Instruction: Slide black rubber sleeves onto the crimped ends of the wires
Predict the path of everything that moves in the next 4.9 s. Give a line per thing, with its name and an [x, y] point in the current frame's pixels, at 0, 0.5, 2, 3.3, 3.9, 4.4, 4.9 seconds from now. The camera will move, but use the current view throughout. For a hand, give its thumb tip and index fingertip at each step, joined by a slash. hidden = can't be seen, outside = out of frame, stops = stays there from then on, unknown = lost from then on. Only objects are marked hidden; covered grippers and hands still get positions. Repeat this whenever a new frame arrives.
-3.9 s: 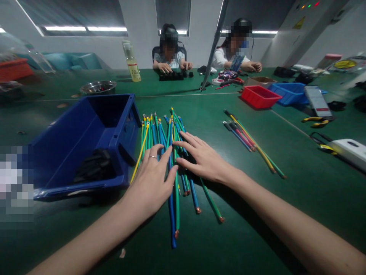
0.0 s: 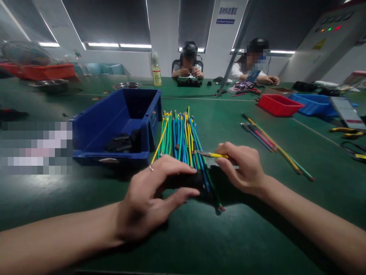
yellow-green wire with ring lug: [220, 156] [212, 167] [207, 168] [215, 158] [214, 161] [210, 152] [209, 154]
black rubber sleeve: [186, 180] [167, 166] [180, 177] [193, 158] [191, 161] [189, 155] [186, 158]
left hand: [191, 197]/[192, 177] [175, 174]/[174, 157] [185, 192]/[192, 170] [179, 161]/[176, 167] [176, 160]/[175, 175] [172, 156]/[172, 170] [167, 159]/[167, 171]
right hand: [212, 161]/[214, 165] [211, 169]/[207, 168] [209, 169]/[207, 164] [208, 164]/[204, 155] [207, 165]/[201, 157] [214, 151]/[214, 157] [213, 155]/[210, 153]

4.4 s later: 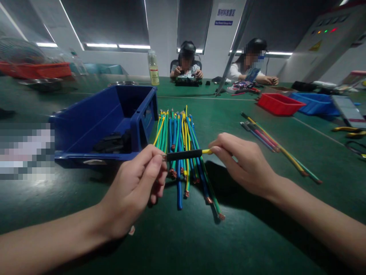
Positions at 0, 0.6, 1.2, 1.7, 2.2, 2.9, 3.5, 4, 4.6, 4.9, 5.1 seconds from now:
yellow-green wire with ring lug: [208, 151] [206, 154] [229, 122] [252, 135] [254, 136] [261, 139] [266, 138] [265, 137] stops
black rubber sleeve: [184, 155] [181, 158] [208, 110] [239, 125] [241, 126] [246, 127] [252, 127] stops
thin yellow-green wire with ring lug: hidden hidden hidden hidden hidden hidden hidden hidden hidden [199, 136] [212, 125]
right hand: [212, 150]/[212, 156] [211, 155]/[207, 152] [232, 125]/[230, 126] [249, 134]/[250, 136] [251, 140]/[257, 143] [259, 140]/[269, 145] [265, 138]/[274, 141] [242, 124]/[242, 125] [190, 161]/[186, 144] [203, 143]/[197, 138] [226, 128]/[214, 125]

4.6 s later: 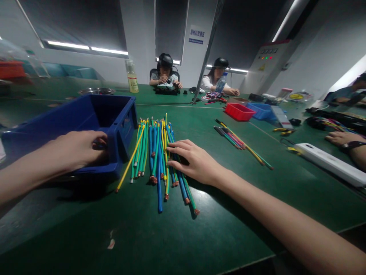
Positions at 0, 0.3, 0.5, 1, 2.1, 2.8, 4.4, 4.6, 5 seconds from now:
thin yellow-green wire with ring lug: hidden [176, 143] [186, 133] [195, 136] [188, 144] [216, 115] [181, 168] [178, 177] [182, 166]
black rubber sleeve: hidden hidden hidden hidden hidden [106, 137] hidden hidden [150, 168]
right hand: [169, 166]/[165, 150] [179, 148]/[175, 144] [196, 135]/[187, 133] [196, 135]/[205, 139] [190, 149]/[181, 140] [212, 123]/[205, 125] [183, 171]/[178, 167] [178, 179]/[175, 176] [181, 170]/[178, 166]

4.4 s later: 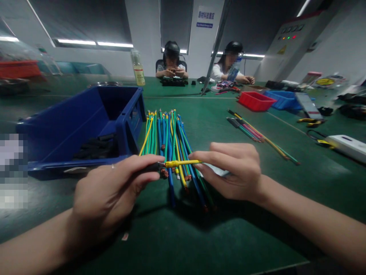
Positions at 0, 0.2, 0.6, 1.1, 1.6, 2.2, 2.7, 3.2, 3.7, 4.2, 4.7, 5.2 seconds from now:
thin yellow-green wire with ring lug: [196, 162] [193, 171] [198, 159] [204, 153] [206, 156] [198, 161] [198, 159] [199, 158] [198, 157] [194, 158] [210, 157] [222, 132]
black rubber sleeve: hidden hidden [163, 161] [169, 154] [178, 158] [173, 163] [175, 162] [177, 161] [176, 161] [173, 160] [174, 158] [208, 124]
right hand: [198, 165]/[192, 161] [193, 174]/[189, 170] [196, 164]/[192, 159] [198, 159]/[196, 156] [196, 161]/[191, 154] [193, 166]/[186, 158] [193, 164]/[186, 157] [196, 159]/[192, 156] [195, 161]/[185, 154] [200, 161]/[180, 155] [203, 161]/[201, 159] [217, 134]/[221, 137]

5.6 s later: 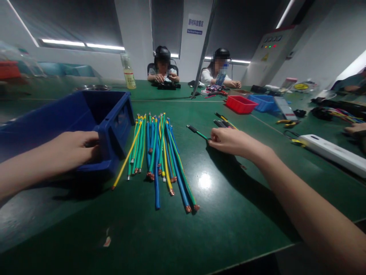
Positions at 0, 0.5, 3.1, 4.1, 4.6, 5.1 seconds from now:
thin yellow-green wire with ring lug: [208, 140] [210, 138] [231, 132] stops
black rubber sleeve: [193, 129] [194, 123] [216, 120] stops
blue wire with ring lug: hidden hidden hidden [190, 139] [190, 136] [173, 149]
black rubber sleeve: hidden hidden hidden hidden [96, 133] [131, 158]
left hand: [114, 144]/[107, 150] [112, 147]/[109, 153] [107, 144]/[112, 136] [101, 132]/[102, 130] [103, 147]/[103, 121] [128, 165]/[138, 150]
right hand: [210, 143]/[214, 144] [211, 139]/[216, 143] [178, 148]/[175, 138] [192, 140]/[188, 139] [191, 138]/[191, 138] [179, 154]/[174, 151]

